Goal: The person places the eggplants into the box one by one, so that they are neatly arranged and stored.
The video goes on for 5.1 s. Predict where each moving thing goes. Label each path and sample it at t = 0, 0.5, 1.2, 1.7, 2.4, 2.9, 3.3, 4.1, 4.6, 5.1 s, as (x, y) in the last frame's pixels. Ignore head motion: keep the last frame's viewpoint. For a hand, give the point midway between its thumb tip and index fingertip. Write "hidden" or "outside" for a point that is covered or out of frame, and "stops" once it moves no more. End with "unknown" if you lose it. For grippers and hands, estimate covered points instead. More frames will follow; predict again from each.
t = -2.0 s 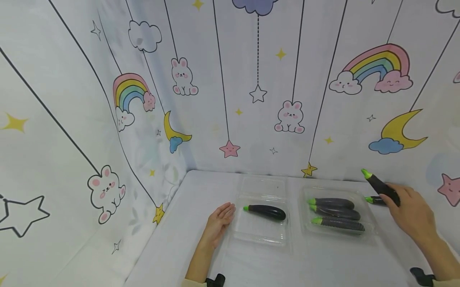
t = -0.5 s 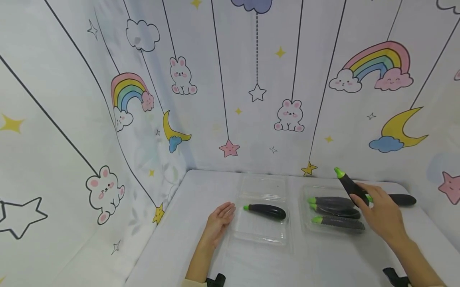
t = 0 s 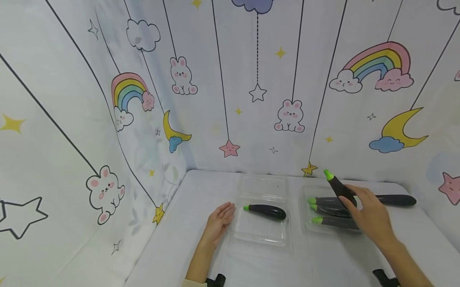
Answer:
dark purple eggplant with green stem: (341, 189) (330, 189) (307, 191) (295, 194) (280, 198) (271, 203) (266, 210) (261, 216) stops
right hand: (346, 194) (335, 193) (312, 196) (300, 198) (285, 202) (275, 208) (271, 213) (266, 219) stops

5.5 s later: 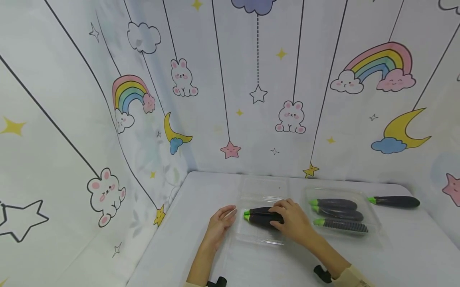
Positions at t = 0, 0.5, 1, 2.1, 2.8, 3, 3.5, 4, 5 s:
right hand: (272, 219) (278, 212) (293, 206) (336, 193) (356, 191) (361, 192) (378, 192) (395, 198) (403, 205)

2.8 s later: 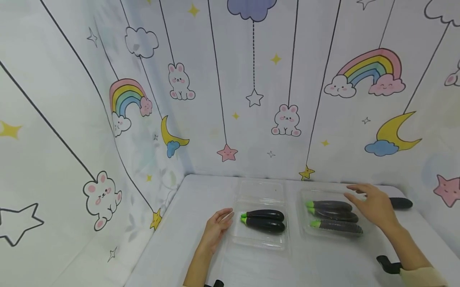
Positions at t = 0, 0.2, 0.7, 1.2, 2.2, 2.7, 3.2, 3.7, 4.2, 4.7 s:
dark purple eggplant with green stem: (397, 203) (397, 203) (397, 203) (397, 203) (383, 203) (382, 202) (384, 199) (385, 195) (385, 190) (382, 187)
right hand: (350, 193) (356, 193) (372, 193) (388, 199) (396, 206) (401, 207) (402, 206) (403, 202) (402, 196) (397, 194)

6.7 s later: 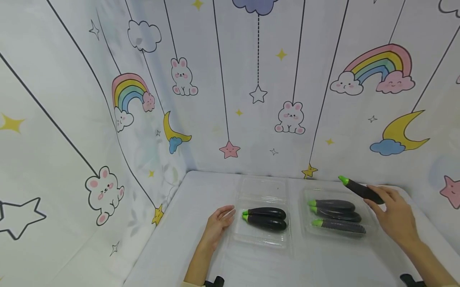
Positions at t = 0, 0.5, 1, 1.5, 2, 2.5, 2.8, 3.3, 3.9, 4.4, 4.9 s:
dark purple eggplant with green stem: (362, 191) (354, 194) (345, 199) (338, 198) (328, 198) (318, 199) (312, 200) (299, 202) (283, 205) (274, 210) (266, 216)
right hand: (372, 196) (362, 200) (354, 203) (347, 203) (336, 202) (325, 204) (319, 205) (306, 206) (291, 211) (281, 215) (273, 221)

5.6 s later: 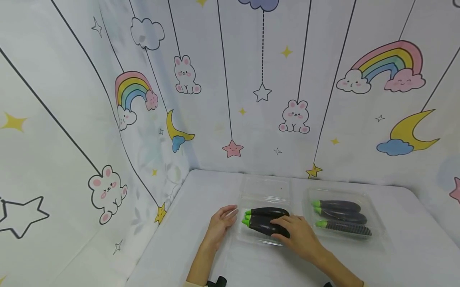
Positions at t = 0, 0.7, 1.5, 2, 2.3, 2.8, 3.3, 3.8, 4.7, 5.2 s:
left hand: (236, 213) (236, 214) (237, 214) (235, 211) (234, 204) (236, 199) stops
right hand: (273, 231) (273, 234) (274, 228) (288, 206) (297, 194) (299, 201) (298, 203) stops

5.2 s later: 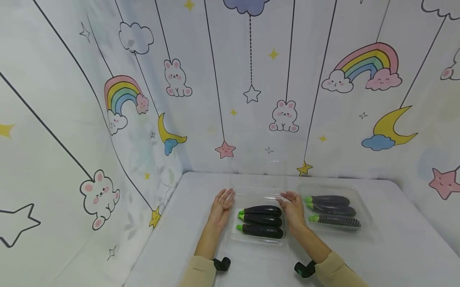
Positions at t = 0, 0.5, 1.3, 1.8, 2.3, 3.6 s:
clear plastic box with hinged lid: (258, 206) (258, 211) (258, 218) (258, 220) stops
left hand: (229, 197) (228, 197) (226, 195) (227, 200) (225, 207) (229, 232)
right hand: (287, 198) (290, 195) (288, 199) (292, 201) (294, 211) (292, 242)

